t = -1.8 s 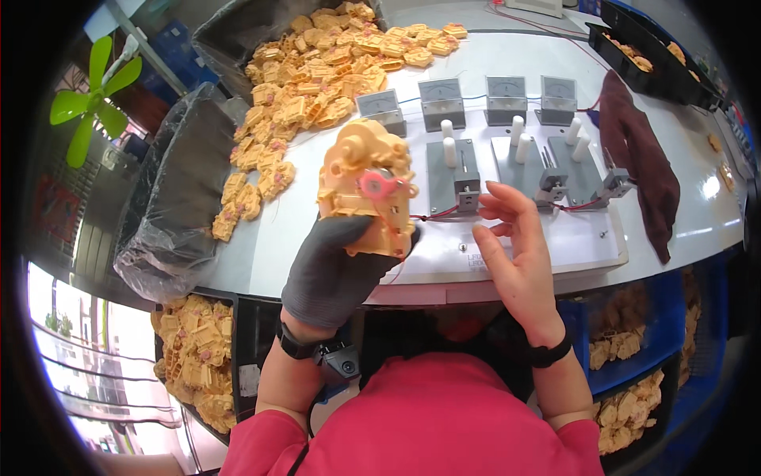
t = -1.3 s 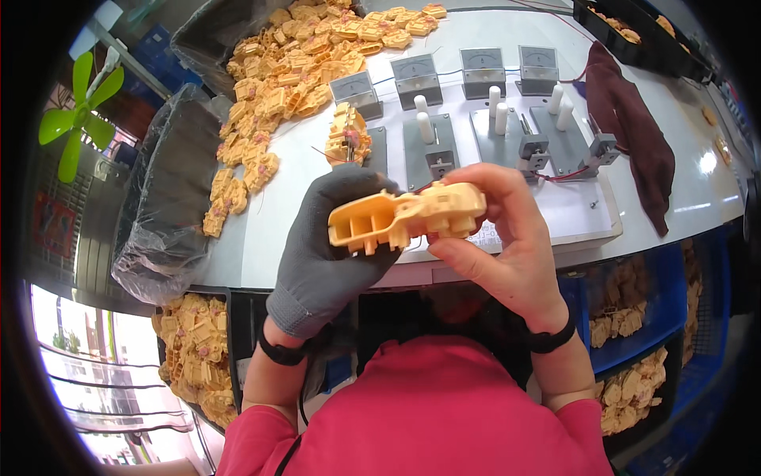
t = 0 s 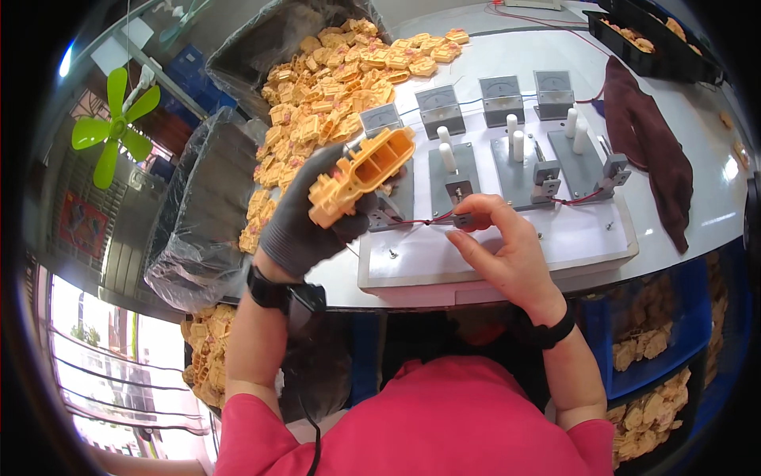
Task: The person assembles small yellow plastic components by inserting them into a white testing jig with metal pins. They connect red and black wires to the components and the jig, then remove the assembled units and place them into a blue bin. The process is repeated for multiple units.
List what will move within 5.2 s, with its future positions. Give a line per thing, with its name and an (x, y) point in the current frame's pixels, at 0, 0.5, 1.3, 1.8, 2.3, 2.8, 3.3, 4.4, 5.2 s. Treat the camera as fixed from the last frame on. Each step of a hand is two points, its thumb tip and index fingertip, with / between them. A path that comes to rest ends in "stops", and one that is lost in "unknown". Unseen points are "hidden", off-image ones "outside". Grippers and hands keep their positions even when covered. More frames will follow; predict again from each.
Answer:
yellow plastic gearbox component: (360, 176) (430, 122) (444, 156) stops
yellow plastic gearbox component: hidden hidden hidden (302, 194) (335, 198) (295, 122) (397, 63) (458, 71) (473, 88)
left hand: (331, 165)/(377, 151) (453, 116)/(431, 98) (347, 210)/(340, 169) (312, 208)/(294, 185) (336, 208)/(328, 191) (284, 141)/(284, 114) (384, 79)/(393, 59) (447, 73)/(458, 74) (462, 87)/(480, 73)
right hand: (453, 238)/(459, 210) (451, 243)/(456, 211) (470, 235)/(476, 218) (485, 255)/(484, 248) (490, 255)/(487, 236) (554, 195)/(563, 170) (547, 207)/(553, 181) (538, 209)/(543, 183) (538, 208)/(543, 185)

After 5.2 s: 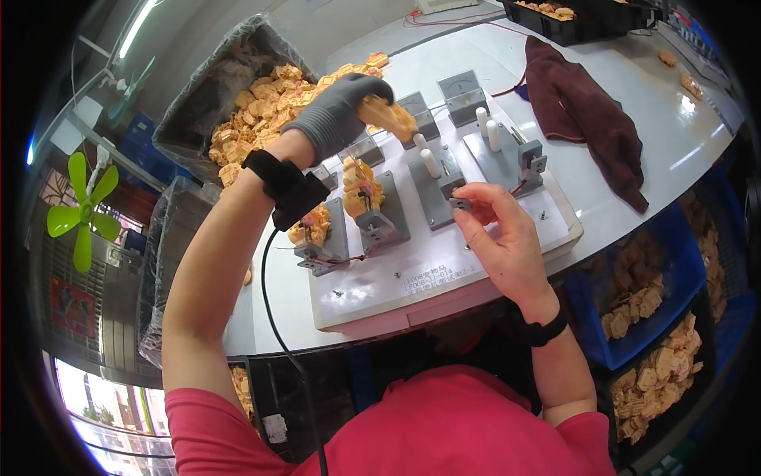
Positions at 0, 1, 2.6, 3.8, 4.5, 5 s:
yellow plastic gearbox component: (383, 115) (452, 159) (428, 161) stops
left hand: (373, 118)/(387, 99) (425, 169)/(471, 131) (354, 303)/(346, 291) (354, 299)/(348, 290) stops
right hand: (461, 218)/(461, 195) (479, 205)/(479, 191) (502, 248)/(500, 240) (419, 277)/(414, 267) stops

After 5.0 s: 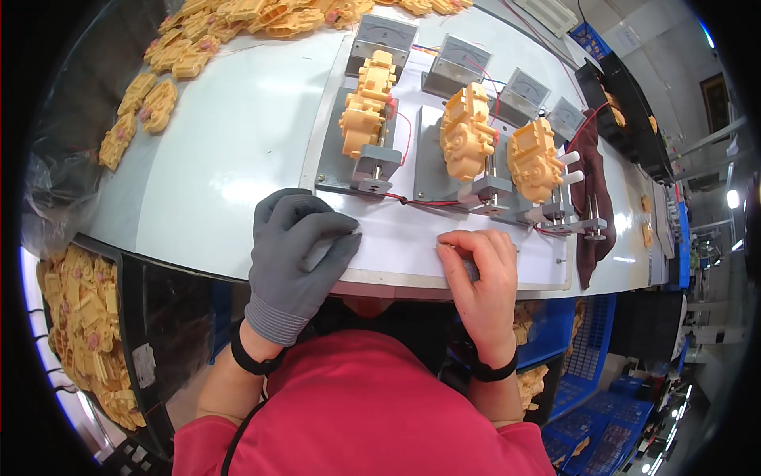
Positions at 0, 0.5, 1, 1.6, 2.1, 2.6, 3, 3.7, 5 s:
right hand: (443, 250)/(448, 242) (442, 252)/(448, 243) (441, 253)/(448, 241) (442, 252)/(447, 243) (441, 251)/(448, 244) (440, 252)/(447, 244) (491, 256)/(503, 239) (508, 254)/(517, 252) (524, 261)/(533, 249)

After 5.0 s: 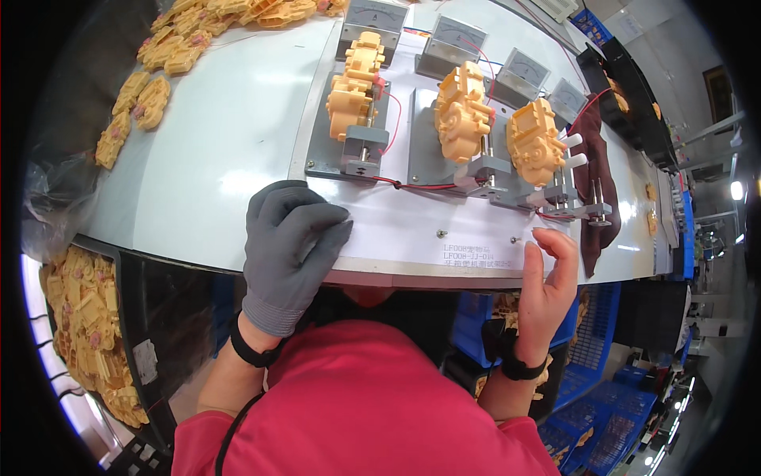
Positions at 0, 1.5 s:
left hand: (338, 231)/(336, 216) (319, 245)/(311, 225)
right hand: (524, 248)/(534, 235) (338, 263)/(351, 246)

